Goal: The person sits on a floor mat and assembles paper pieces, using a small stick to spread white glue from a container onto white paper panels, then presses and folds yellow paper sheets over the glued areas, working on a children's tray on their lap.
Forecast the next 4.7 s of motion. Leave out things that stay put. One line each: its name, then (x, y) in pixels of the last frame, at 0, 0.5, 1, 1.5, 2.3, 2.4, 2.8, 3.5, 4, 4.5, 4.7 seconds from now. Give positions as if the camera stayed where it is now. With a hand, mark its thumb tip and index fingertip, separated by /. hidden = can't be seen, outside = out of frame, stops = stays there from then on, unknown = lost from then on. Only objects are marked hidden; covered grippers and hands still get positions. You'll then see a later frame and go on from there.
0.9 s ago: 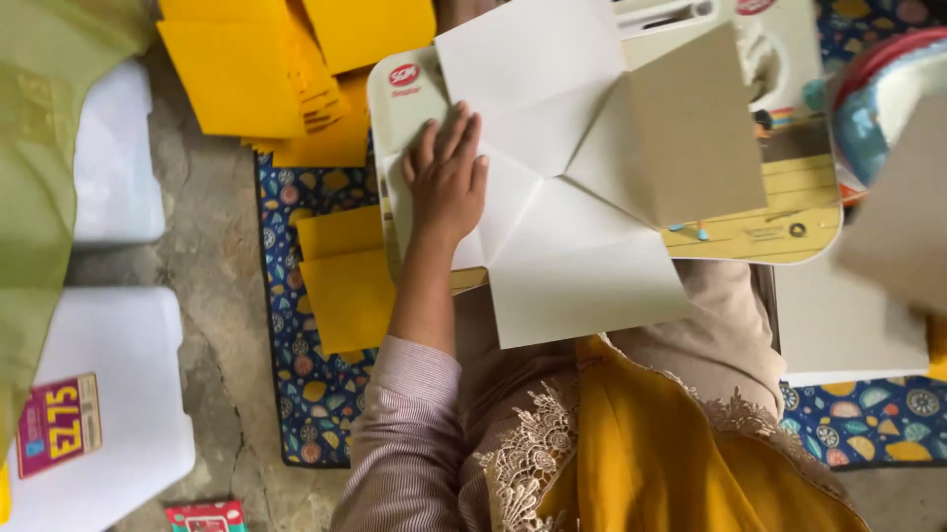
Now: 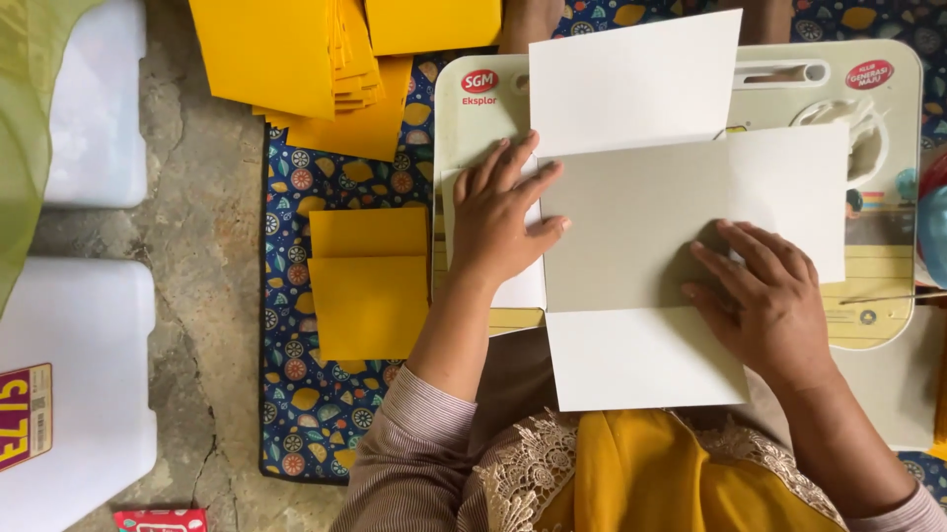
thin glue spreading stick: (892, 297) (892, 297) (892, 297) (892, 297) (892, 297) (892, 297) (892, 297) (892, 297) (892, 297) (900, 289) outside
left hand: (564, 221)/(558, 170) (561, 219)/(557, 167) (561, 218)/(557, 167) (561, 216)/(562, 171) (559, 213)/(562, 169) (559, 212)/(561, 168) (610, 214)/(612, 202) (694, 243)/(699, 174) (717, 262)/(702, 178) stops
right hand: (692, 288)/(699, 246) (693, 282)/(696, 244) (693, 281)/(697, 245) (694, 280)/(697, 244) (689, 278)/(694, 244) (690, 277)/(695, 243) (688, 276)/(696, 243) (716, 279)/(719, 256) (901, 336)/(896, 305) outside outside

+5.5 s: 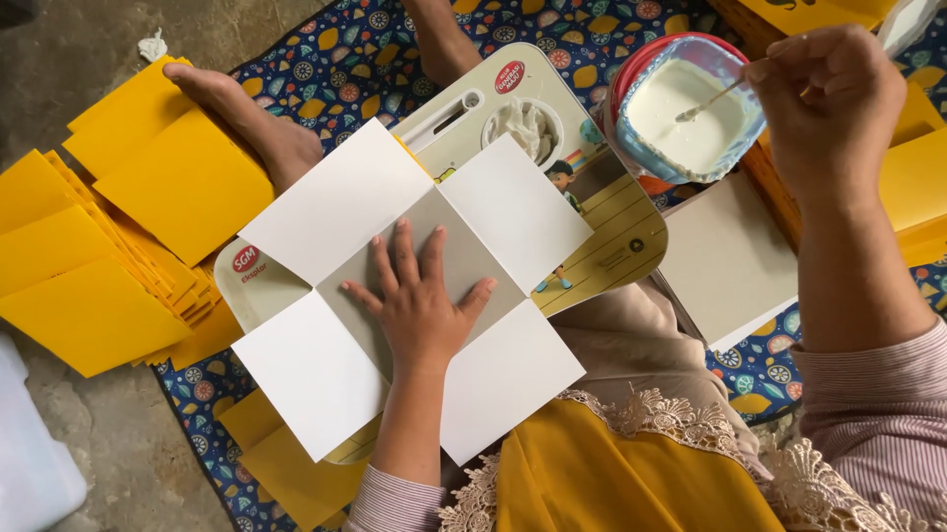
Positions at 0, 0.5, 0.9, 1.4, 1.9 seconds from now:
thin glue spreading stick: (716, 96) (714, 104) (709, 109) (706, 114) (686, 129)
right hand: (757, 58)/(787, 60) (767, 65)/(797, 59) (751, 73)/(781, 69) (733, 78)/(763, 71) (699, 106)/(722, 99)

